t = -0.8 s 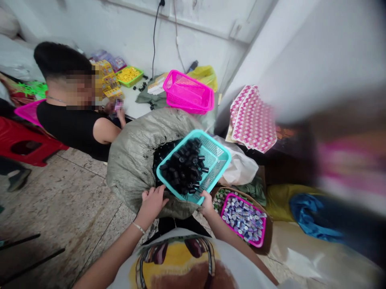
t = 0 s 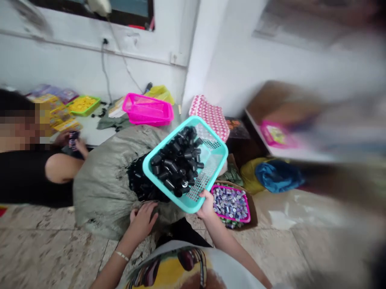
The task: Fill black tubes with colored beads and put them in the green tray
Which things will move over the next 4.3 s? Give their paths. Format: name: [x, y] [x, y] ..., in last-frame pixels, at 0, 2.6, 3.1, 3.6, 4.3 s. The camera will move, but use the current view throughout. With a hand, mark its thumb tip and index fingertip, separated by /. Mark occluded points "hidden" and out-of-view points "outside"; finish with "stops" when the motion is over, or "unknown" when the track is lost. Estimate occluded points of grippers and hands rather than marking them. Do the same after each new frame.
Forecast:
teal plastic basket: [186, 164] [237, 194] stops
handful of black tubes: hidden hidden hidden [159, 173] [186, 159]
left hand: [155, 212]/[157, 205] [147, 176]/[137, 177] unknown
right hand: [200, 194]/[198, 186] [162, 164]/[163, 164] unknown

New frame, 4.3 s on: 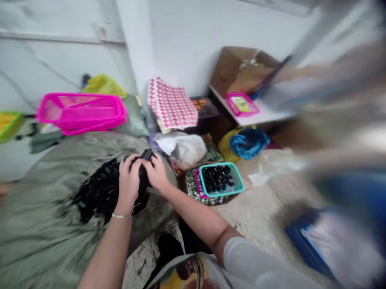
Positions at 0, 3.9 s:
left hand: [140, 161]/[142, 157] [125, 167]/[132, 164]
right hand: [145, 159]/[141, 159] [138, 171]/[136, 165]

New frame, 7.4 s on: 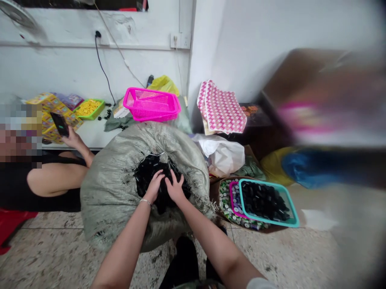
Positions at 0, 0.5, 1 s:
left hand: [164, 175]/[164, 170] [165, 176]/[159, 171] [175, 156]/[176, 157]
right hand: [167, 179]/[173, 171] [175, 194]/[179, 184] [203, 178]/[206, 170]

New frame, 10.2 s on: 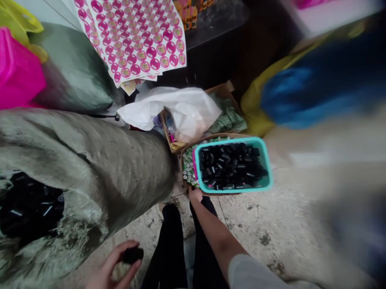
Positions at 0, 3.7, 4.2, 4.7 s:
handful of black tubes: hidden outside outside [214, 181]
left hand: [135, 264]/[137, 245] outside outside unknown
right hand: [189, 187]/[191, 186] outside outside [222, 171]/[220, 163]

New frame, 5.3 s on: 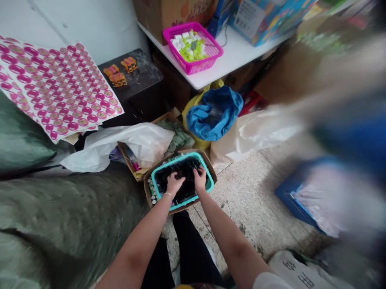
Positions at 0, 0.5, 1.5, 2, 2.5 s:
left hand: [185, 177]/[178, 174] [175, 190]/[169, 179] [154, 232]/[157, 226] [149, 262]/[151, 260] [150, 262]/[152, 263]
right hand: [195, 169]/[199, 166] [200, 174]/[205, 164] [193, 203]/[195, 201] [188, 202]/[189, 200] [186, 197]/[187, 196]

